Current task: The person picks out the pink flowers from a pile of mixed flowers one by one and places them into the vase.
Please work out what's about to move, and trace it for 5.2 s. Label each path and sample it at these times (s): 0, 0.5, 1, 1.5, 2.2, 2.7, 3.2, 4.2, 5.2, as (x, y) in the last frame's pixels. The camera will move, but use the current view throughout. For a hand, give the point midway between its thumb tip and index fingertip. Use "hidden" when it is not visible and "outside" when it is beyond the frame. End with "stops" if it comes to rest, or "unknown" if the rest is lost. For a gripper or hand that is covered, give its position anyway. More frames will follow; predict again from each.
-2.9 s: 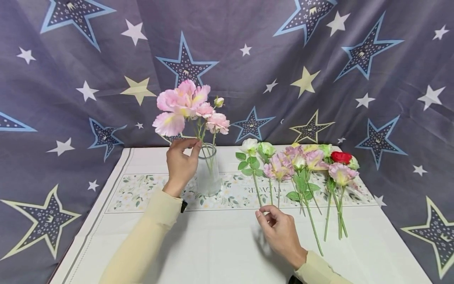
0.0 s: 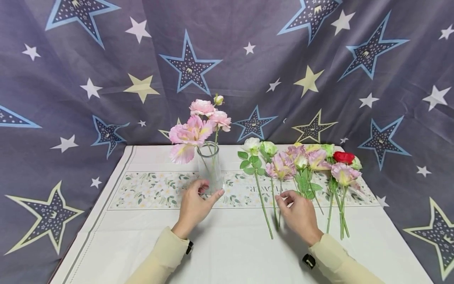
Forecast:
pink and yellow flower: (280, 166) (280, 166) (281, 165) (279, 165) (275, 155) (271, 149) (266, 146) (248, 150) (236, 158)
left hand: (211, 187) (215, 192) (216, 194) (217, 194) (218, 194) (219, 194) (220, 195) (229, 193) (244, 194)
right hand: (271, 197) (274, 197) (275, 204) (277, 202) (275, 194) (271, 191) (268, 192) (256, 199) (246, 206)

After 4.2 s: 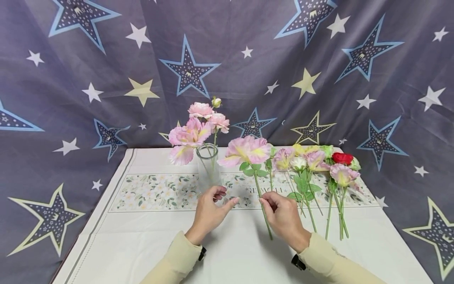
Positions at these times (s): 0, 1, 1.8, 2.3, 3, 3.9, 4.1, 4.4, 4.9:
pink and yellow flower: (246, 151) (234, 159) (232, 162) (230, 161) (221, 152) (198, 142) (193, 138) (190, 134) (194, 134)
left hand: (228, 194) (243, 196) (242, 196) (238, 192) (223, 179) (203, 159) (199, 158) (196, 151) (196, 155)
right hand: (255, 200) (245, 207) (243, 210) (244, 207) (253, 204) (255, 203) stops

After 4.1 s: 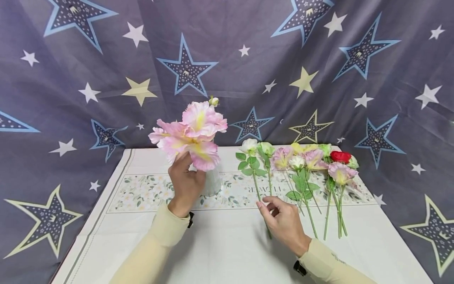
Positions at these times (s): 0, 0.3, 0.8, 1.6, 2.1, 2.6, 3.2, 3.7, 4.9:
pink and yellow flower: (190, 138) (187, 134) (191, 134) (203, 134) (206, 139) stops
left hand: (197, 157) (193, 150) (193, 155) (199, 155) (200, 163) (204, 170) (214, 182) (218, 191) (218, 199)
right hand: (254, 202) (255, 202) (255, 202) (256, 202) (256, 203) (257, 202) (260, 201) (266, 200) (282, 187)

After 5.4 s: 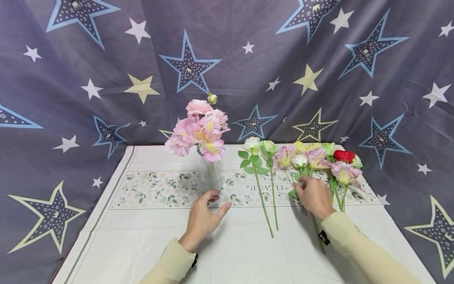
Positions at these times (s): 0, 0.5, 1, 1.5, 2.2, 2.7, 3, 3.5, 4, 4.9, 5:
pink and yellow flower: (285, 156) (285, 156) (285, 157) (285, 157) (288, 155) (288, 152) (287, 152) (283, 150) (279, 149) (265, 151) (263, 152)
right hand: (289, 182) (288, 182) (287, 187) (290, 188) (290, 186) (289, 184) (287, 184) (284, 185) (279, 185) (268, 190) (266, 191)

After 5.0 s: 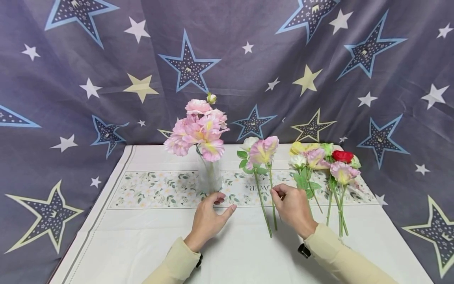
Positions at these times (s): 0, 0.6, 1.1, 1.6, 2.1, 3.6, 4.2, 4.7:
pink and yellow flower: (262, 151) (252, 155) (244, 158) (238, 160) (235, 163) (242, 163) (241, 160) (224, 148)
left hand: (225, 201) (230, 202) (234, 201) (238, 197) (242, 193) (245, 193) (238, 183) (220, 167)
right hand: (265, 191) (257, 195) (251, 199) (247, 202) (244, 204) (247, 208) (255, 203) (257, 203)

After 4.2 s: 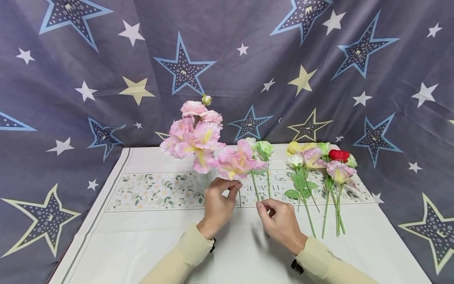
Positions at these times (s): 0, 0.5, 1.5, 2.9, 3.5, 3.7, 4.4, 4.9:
pink and yellow flower: (238, 161) (221, 149) (173, 137) (183, 131) (188, 145) stops
left hand: (235, 183) (216, 168) (187, 142) (193, 154) (188, 159) (189, 162) (199, 177) (208, 183)
right hand: (252, 204) (254, 203) (255, 203) (255, 203) (255, 204) (256, 203) (259, 201) (263, 198)

